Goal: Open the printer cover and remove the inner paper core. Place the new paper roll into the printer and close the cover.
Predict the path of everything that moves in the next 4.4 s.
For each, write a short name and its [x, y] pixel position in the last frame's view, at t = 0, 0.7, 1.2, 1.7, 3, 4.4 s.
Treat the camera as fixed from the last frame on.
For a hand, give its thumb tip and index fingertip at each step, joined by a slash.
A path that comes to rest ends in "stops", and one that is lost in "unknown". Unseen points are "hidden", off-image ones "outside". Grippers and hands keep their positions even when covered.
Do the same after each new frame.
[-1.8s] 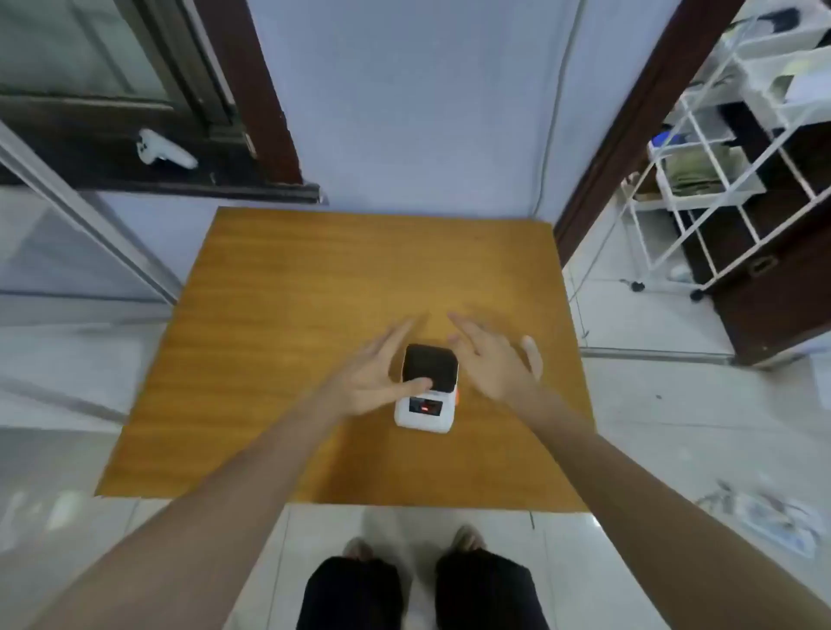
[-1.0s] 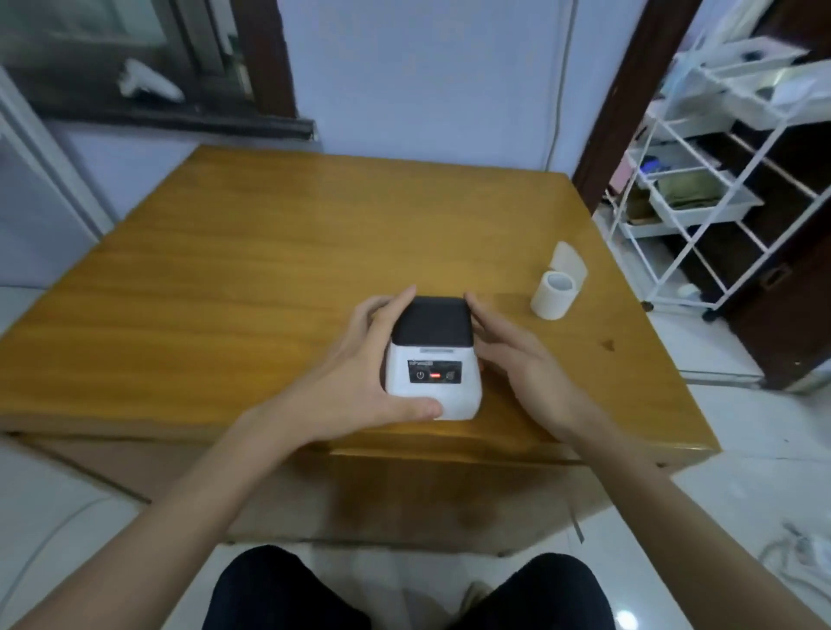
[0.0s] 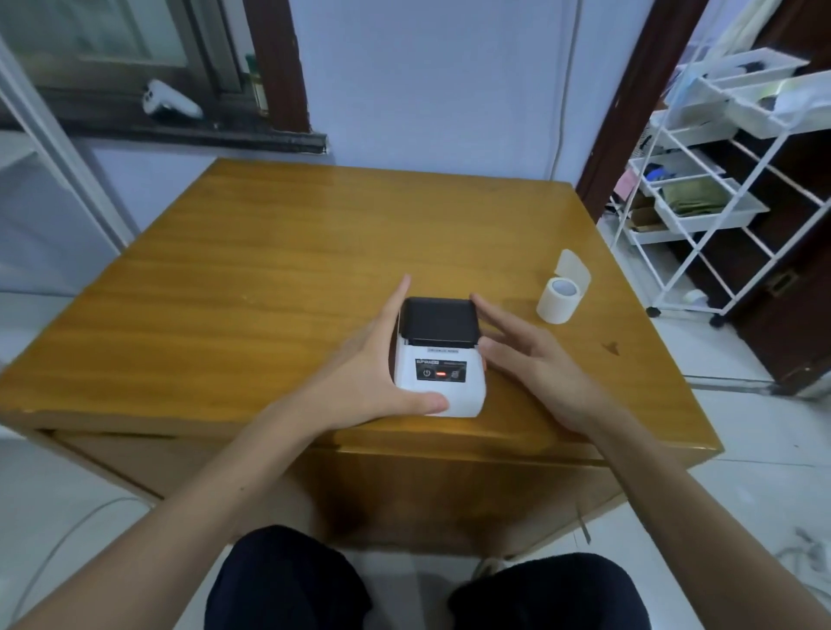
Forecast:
white label printer with black cover: [440, 357] [445, 343] [443, 341] [443, 338] [447, 342] [444, 346]
small white paper core: hidden [443, 341] [433, 341] [444, 313] [590, 324] [590, 324]
white paper roll with loose end: [558, 300] [558, 300] [558, 300] [558, 300] [555, 304] [462, 326]
left hand: [454, 404]/[410, 268] [458, 422]/[407, 271] [455, 420]/[410, 274] [455, 418]/[412, 273] [454, 416]/[420, 276] [452, 415]/[448, 325]
right hand: [476, 339]/[467, 293] [495, 260]/[487, 294] [433, 347]/[429, 338] [449, 313]/[439, 310] [538, 287]/[549, 274] [471, 302]/[462, 286]

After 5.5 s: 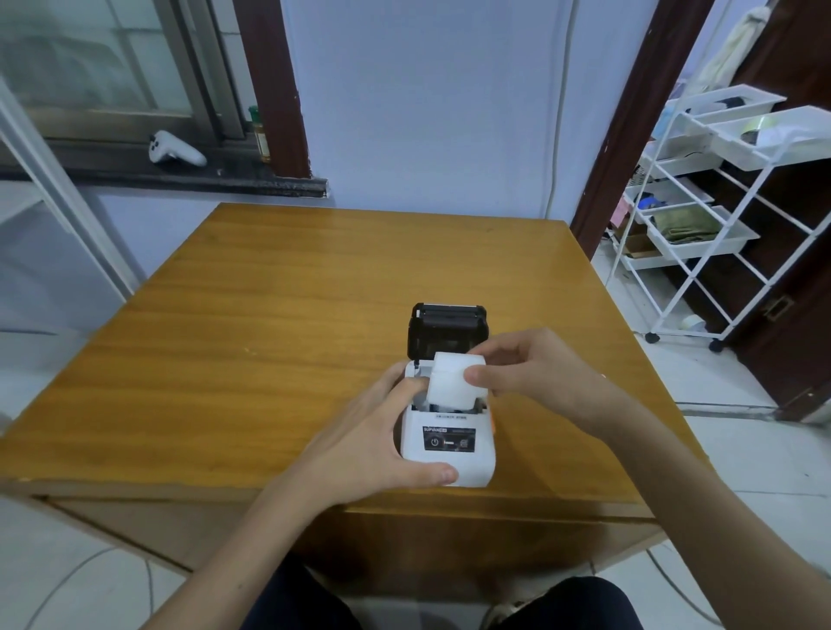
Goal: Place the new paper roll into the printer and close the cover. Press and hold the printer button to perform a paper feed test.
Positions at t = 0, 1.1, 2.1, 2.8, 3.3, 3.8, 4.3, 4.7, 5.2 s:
white paper roll with loose end: [456, 381] [462, 394] [442, 401] [443, 395] [449, 399] [448, 405] hidden hidden hidden
left hand: [458, 481]/[451, 379] [459, 477]/[448, 382] [460, 476]/[439, 386] [456, 480]/[443, 390] [455, 479]/[443, 392] [451, 474]/[448, 396] [454, 477]/[443, 364] [452, 494]/[439, 368] [461, 462]/[441, 348]
right hand: [468, 376]/[462, 370] [471, 403]/[458, 375] [447, 402]/[436, 397] [460, 375]/[444, 380] [484, 314]/[450, 322] [474, 366]/[452, 351] [471, 380]/[451, 369] [466, 386]/[461, 347] [470, 405]/[473, 347]

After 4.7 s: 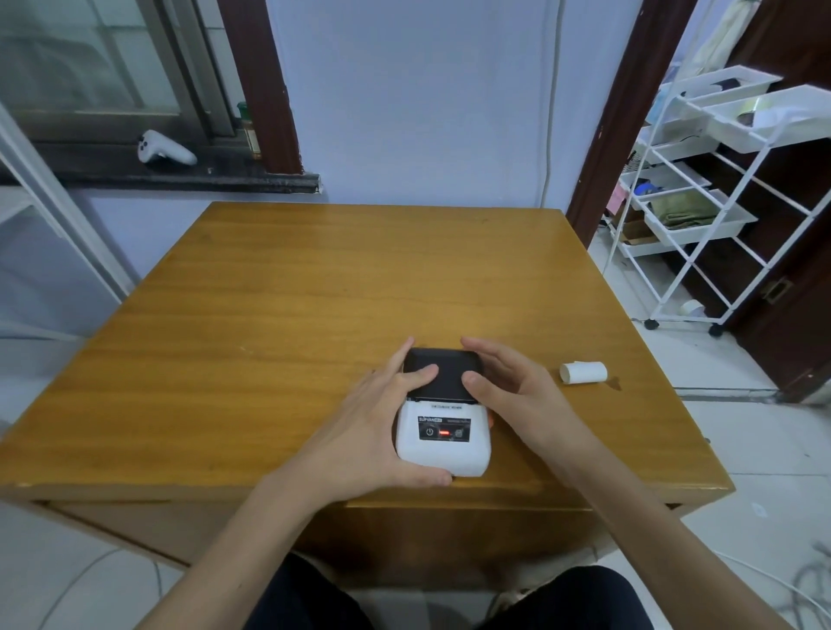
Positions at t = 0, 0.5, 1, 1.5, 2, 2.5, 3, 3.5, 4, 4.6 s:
white label printer with black cover: [443, 412] [442, 387] stops
left hand: [452, 486]/[436, 361] [460, 454]/[437, 341] [455, 451]/[438, 340] [457, 440]/[401, 322] [457, 435]/[407, 328] stops
right hand: [463, 378]/[457, 339] [467, 397]/[469, 338] [457, 395]/[468, 337] [464, 393]/[474, 331] [464, 393]/[476, 333] [464, 392]/[474, 331] [463, 393]/[475, 331] [463, 393]/[475, 332] [462, 394]/[470, 335] [476, 373]/[472, 334]

